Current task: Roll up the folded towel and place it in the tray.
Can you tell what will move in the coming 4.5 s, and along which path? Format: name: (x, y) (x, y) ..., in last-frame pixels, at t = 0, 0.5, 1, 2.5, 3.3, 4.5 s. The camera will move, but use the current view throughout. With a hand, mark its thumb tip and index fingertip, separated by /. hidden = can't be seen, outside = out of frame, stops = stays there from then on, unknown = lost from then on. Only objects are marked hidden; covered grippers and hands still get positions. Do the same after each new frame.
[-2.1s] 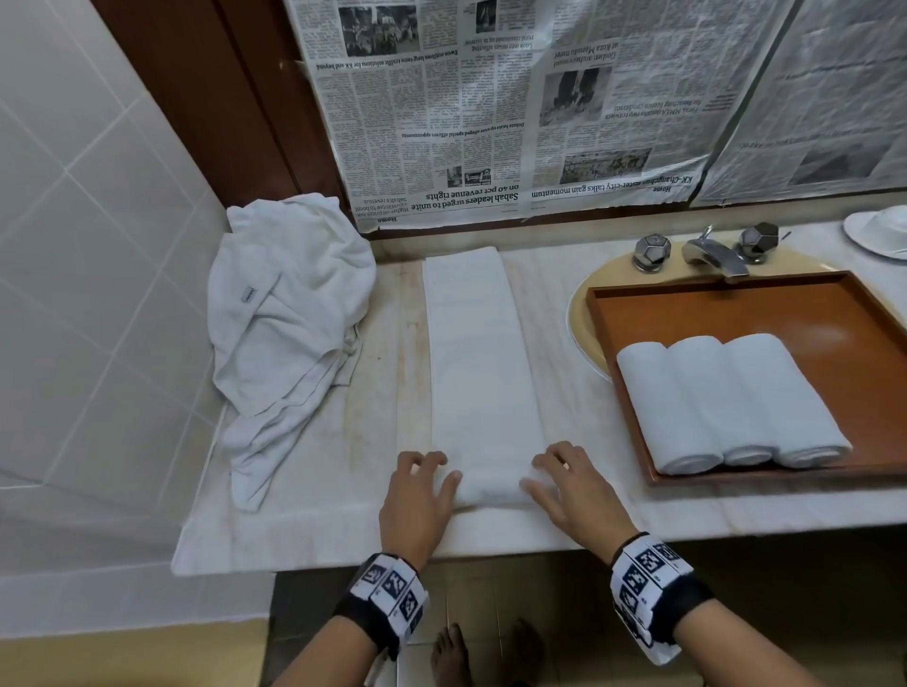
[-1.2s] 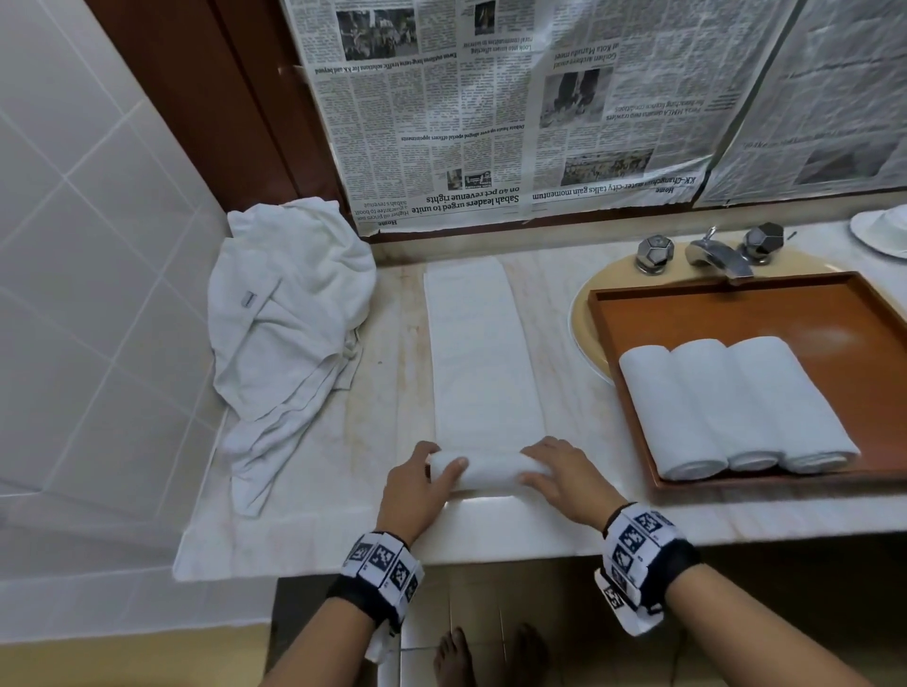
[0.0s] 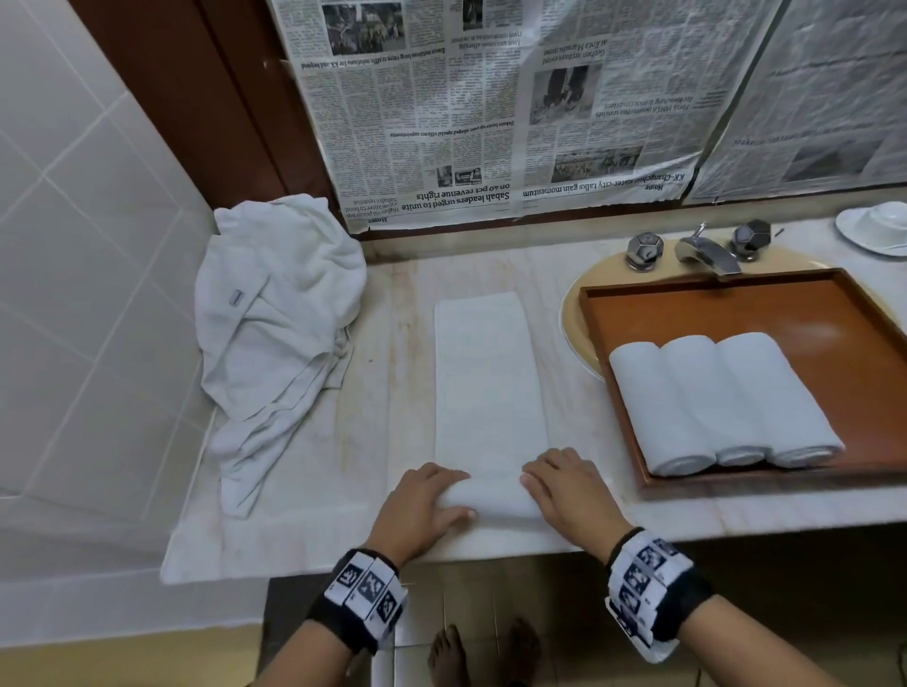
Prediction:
white hand towel: (489, 422) (489, 427) (488, 434) (487, 446) (486, 459) (487, 476)
left hand: (473, 508)/(469, 474) (482, 495)/(465, 459) (483, 500)/(459, 455) (485, 506)/(467, 454) (478, 503)/(474, 467) (486, 512)/(465, 471)
right hand: (520, 477)/(524, 478) (506, 471)/(521, 482) (510, 499)/(515, 473) (504, 475)/(514, 470) (504, 500)/(514, 461) (512, 488)/(521, 446)

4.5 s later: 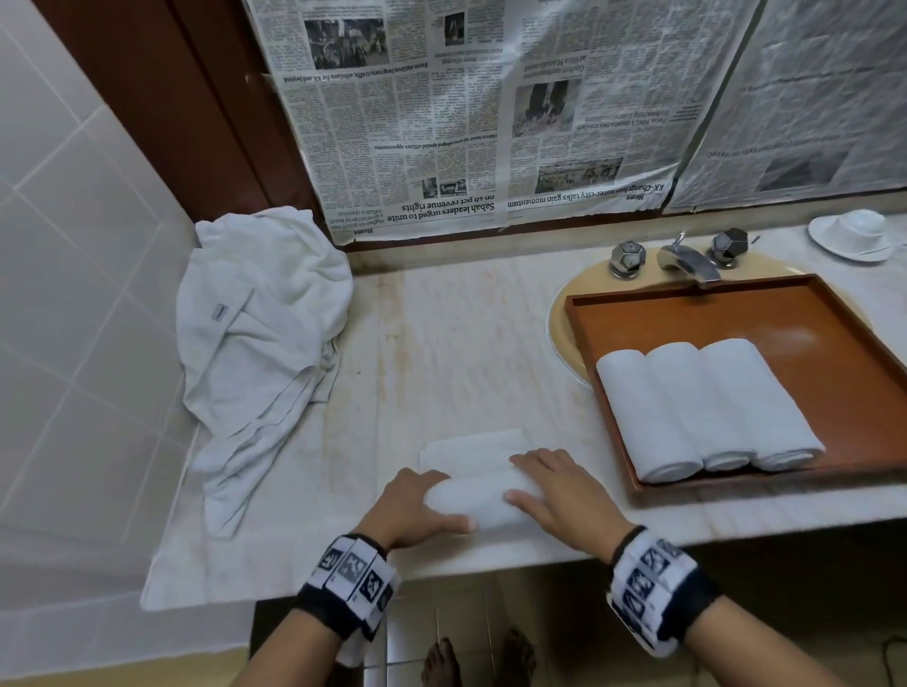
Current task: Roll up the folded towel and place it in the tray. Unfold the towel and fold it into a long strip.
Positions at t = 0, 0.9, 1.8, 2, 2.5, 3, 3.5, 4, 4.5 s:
white hand towel: (478, 489) (490, 467) (574, 472) (646, 460) outside (892, 369) (872, 374) (878, 372) (891, 346)
left hand: (477, 525)/(456, 484) (477, 485)/(453, 453) (547, 460)/(539, 430) (611, 442)/(605, 408) (853, 369)/(850, 340) (832, 371)/(821, 351) (834, 371)/(795, 352) (827, 355)/(789, 334) (754, 347)/(717, 313)
right hand: (503, 500)/(512, 457) (496, 481)/(516, 457) (583, 490)/(591, 461) (644, 477)/(653, 451) (882, 415)/(888, 405) (847, 401)/(840, 413) (853, 397)/(839, 416) (853, 398)/(841, 414) (818, 375)/(841, 357)

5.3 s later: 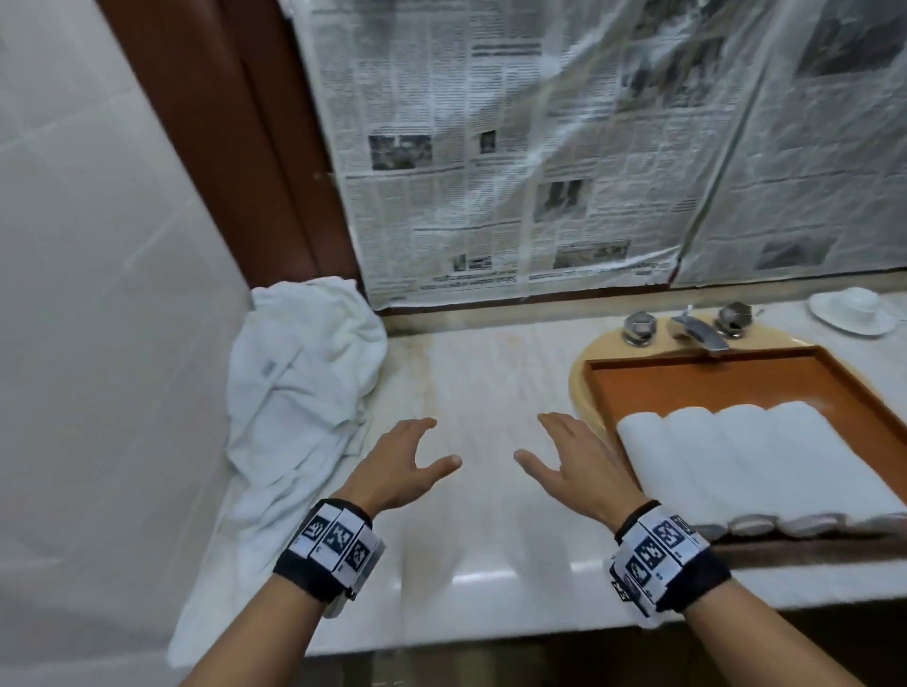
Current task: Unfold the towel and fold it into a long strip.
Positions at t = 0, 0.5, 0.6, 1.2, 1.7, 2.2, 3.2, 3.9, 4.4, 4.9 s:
white towel with label: (288, 432) (288, 432) (288, 432) (288, 432) (280, 415) (287, 409) (353, 517) (394, 536) (407, 603) (397, 607)
left hand: (458, 454)/(434, 415) (353, 445)/(328, 419) (339, 440)/(313, 416) (270, 398)/(258, 379) (267, 398)/(266, 388) (302, 440)/(283, 428) (278, 532)/(283, 530) (352, 528)/(354, 526) (412, 634)/(413, 633) (403, 628)/(405, 620)
right hand: (519, 449)/(541, 411) (410, 431)/(421, 396) (395, 427)/(405, 392) (305, 381)/(304, 354) (296, 373)/(280, 358) (329, 387)/(323, 385) (511, 492)/(509, 497) (467, 512)/(472, 502) (464, 593)/(457, 566) (481, 640)/(480, 623)

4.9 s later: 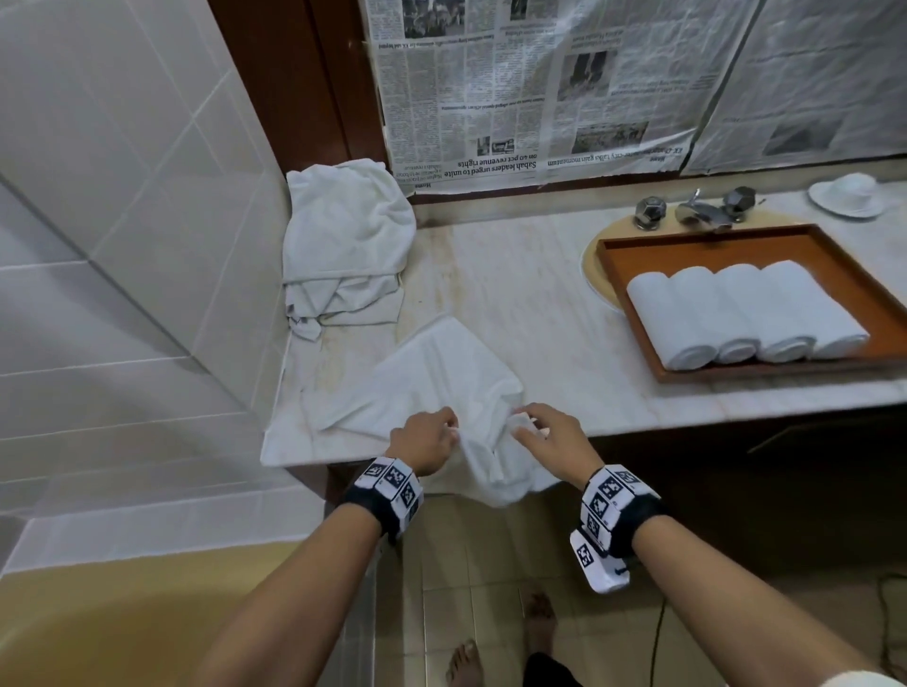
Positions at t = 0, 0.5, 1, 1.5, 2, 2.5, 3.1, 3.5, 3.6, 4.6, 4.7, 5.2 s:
white towel with label: (451, 404) (513, 496) (519, 494) (535, 454) (544, 397) (523, 360) (509, 325) (503, 318) (503, 311) (507, 322) (510, 321) (516, 312)
left hand: (453, 428)/(453, 427) (483, 473)/(484, 475) (434, 418)/(430, 420) (427, 372)/(418, 376) (413, 314)/(407, 315) (408, 258)/(406, 261) (420, 243)/(426, 247) (424, 248)/(416, 245) (439, 256)/(424, 249) (559, 255)/(568, 255) (559, 255)/(568, 261) (560, 248)/(566, 253)
right hand: (517, 429)/(515, 422) (557, 454)/(558, 456) (595, 406)/(604, 412) (640, 347)/(644, 356) (644, 293)/(656, 302) (606, 242)/(612, 249) (568, 232)/(566, 233) (550, 232)/(555, 224) (535, 242)/(544, 227) (574, 290)/(578, 291) (573, 289)/(579, 291) (585, 289)/(584, 295)

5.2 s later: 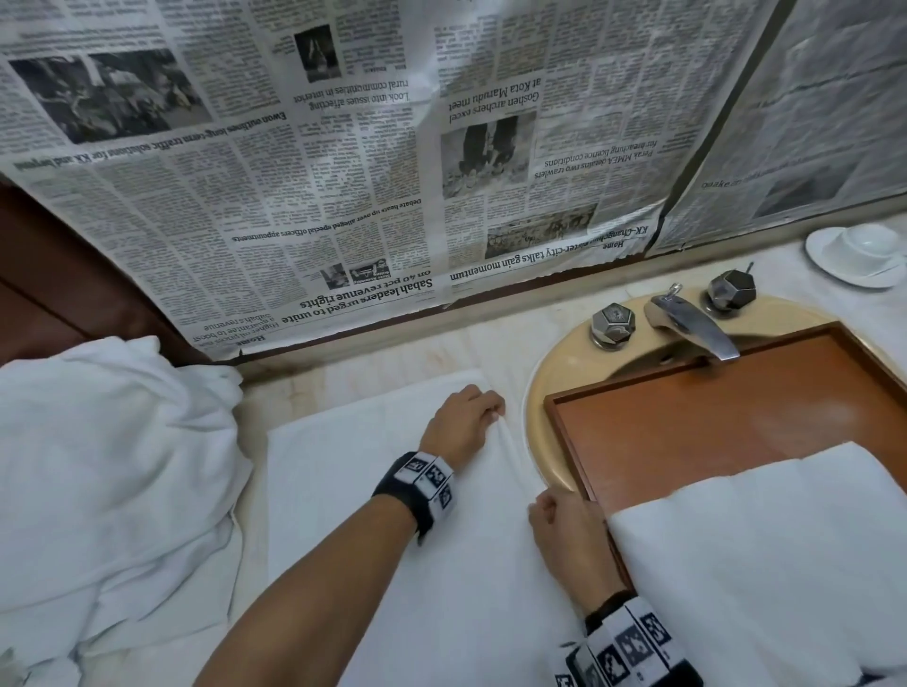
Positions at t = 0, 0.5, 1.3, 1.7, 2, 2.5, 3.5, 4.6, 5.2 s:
white towel with label: (432, 559) (359, 602) (361, 624) (377, 600) (366, 625) (375, 679) (408, 622) (374, 677) (373, 669)
left hand: (490, 411)/(499, 414) (360, 429)/(365, 429) (292, 508)/(287, 476) (307, 484)/(301, 448) (336, 585)/(336, 530) (335, 644)/(329, 580) (342, 583)/(335, 540) outside (340, 638)/(351, 569)
right hand: (537, 503)/(537, 517) (399, 552)/(404, 552) (340, 531)/(354, 501) (399, 452)/(402, 413) (381, 589)/(383, 540) (390, 627)/(392, 567) (444, 546)/(445, 505) outside (356, 650)/(367, 580)

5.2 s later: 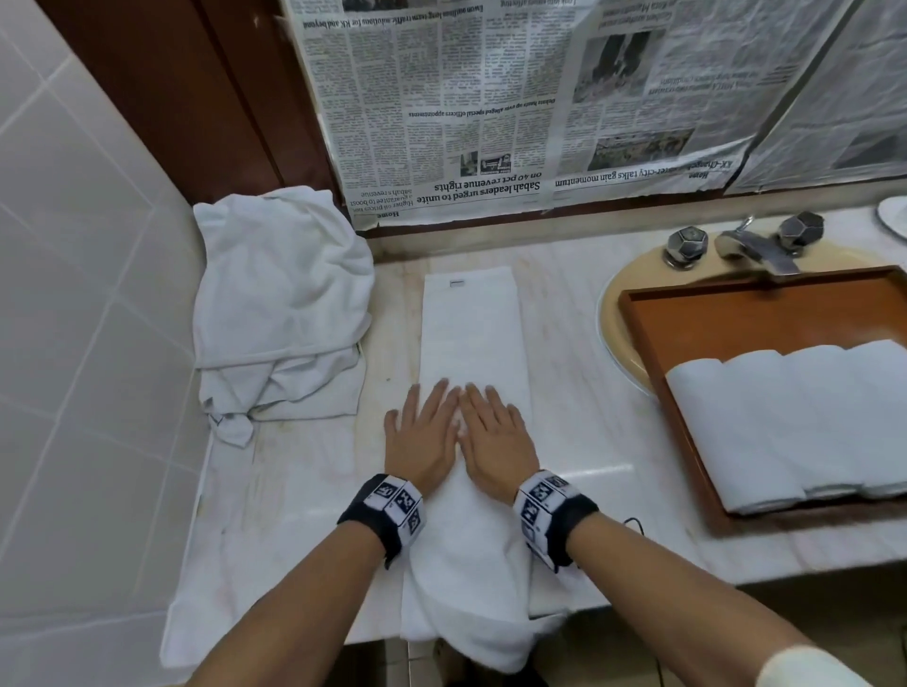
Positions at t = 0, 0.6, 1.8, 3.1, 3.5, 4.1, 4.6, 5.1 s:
white towel with label: (471, 453) (478, 438) (509, 438) (510, 413) (509, 418) (501, 419) (499, 423) (503, 427)
left hand: (453, 419)/(455, 389) (455, 425)/(446, 390) (493, 449)/(485, 411) (508, 411)/(511, 394) (484, 428)/(489, 421) (448, 479)/(457, 461) (457, 490)/(451, 455) (468, 471)/(459, 434)
right hand: (464, 431)/(466, 400) (500, 443)/(504, 408) (543, 437)/(533, 407) (597, 441)/(593, 419) (578, 469)/(588, 473) (468, 565)/(469, 553) (507, 525)/(495, 510) (549, 475)/(554, 437)

